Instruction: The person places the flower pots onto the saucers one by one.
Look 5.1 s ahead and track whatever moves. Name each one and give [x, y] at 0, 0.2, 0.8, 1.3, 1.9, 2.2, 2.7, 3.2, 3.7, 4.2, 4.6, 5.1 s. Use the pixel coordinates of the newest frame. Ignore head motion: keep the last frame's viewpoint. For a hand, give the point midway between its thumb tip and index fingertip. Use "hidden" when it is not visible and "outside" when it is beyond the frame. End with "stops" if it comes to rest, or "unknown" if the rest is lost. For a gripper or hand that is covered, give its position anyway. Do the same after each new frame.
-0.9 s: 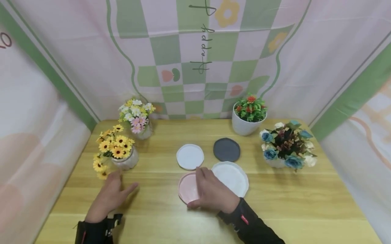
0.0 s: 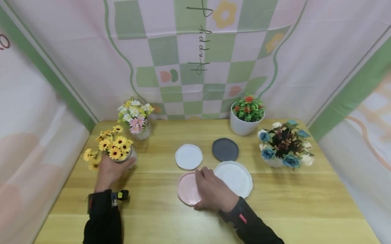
pot of yellow daisies: [119, 152] [119, 151] [119, 151] [119, 151] [123, 152] [126, 152] [129, 153] [132, 153] [137, 154] [142, 154] [147, 155] [152, 157]
pink saucer: [192, 188] [192, 188] [190, 187] [189, 181] stops
right hand: [204, 191] [204, 192] [202, 189] [200, 185] stops

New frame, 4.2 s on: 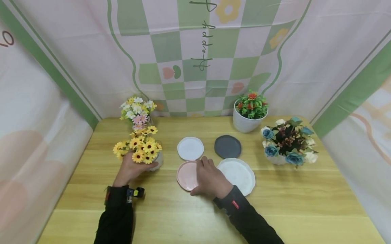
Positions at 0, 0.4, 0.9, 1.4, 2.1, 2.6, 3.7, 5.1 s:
pot of yellow daisies: [145, 151] [150, 152] [155, 154] [160, 155] [165, 156] [174, 161] [187, 166] [189, 167]
left hand: [160, 153] [165, 154] [171, 156] [175, 157] [181, 158] [189, 164] [200, 169] [203, 171]

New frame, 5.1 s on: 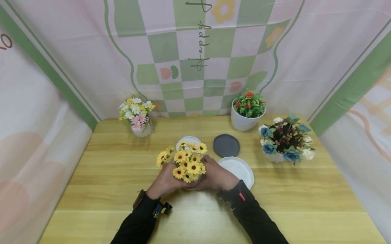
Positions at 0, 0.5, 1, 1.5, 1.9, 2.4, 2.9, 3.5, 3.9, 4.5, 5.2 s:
pot of yellow daisies: [188, 166] [187, 166] [187, 166] [188, 166] [184, 167] [175, 167] [165, 166] [154, 161] [152, 157] [153, 149] [156, 142]
left hand: [201, 170] [202, 173] [203, 175] [201, 176] [198, 177] [190, 175] [180, 175] [169, 169] [168, 164] [169, 159] [173, 152]
right hand: [202, 176] [200, 176] [198, 173] [197, 174] [195, 175] [187, 174] [177, 173] [170, 168] [170, 163] [169, 157] [173, 150]

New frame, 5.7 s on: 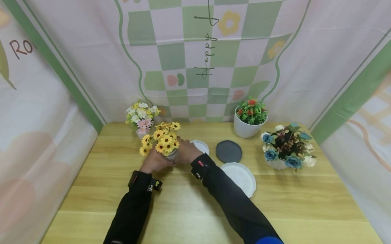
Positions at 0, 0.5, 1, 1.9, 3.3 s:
pot of yellow daisies: [166, 142] [170, 138] [175, 133] [182, 127] [185, 125]
left hand: [181, 152] [187, 147] [193, 143] [198, 136] [194, 134]
right hand: [182, 151] [185, 148] [189, 143] [196, 136] [200, 138]

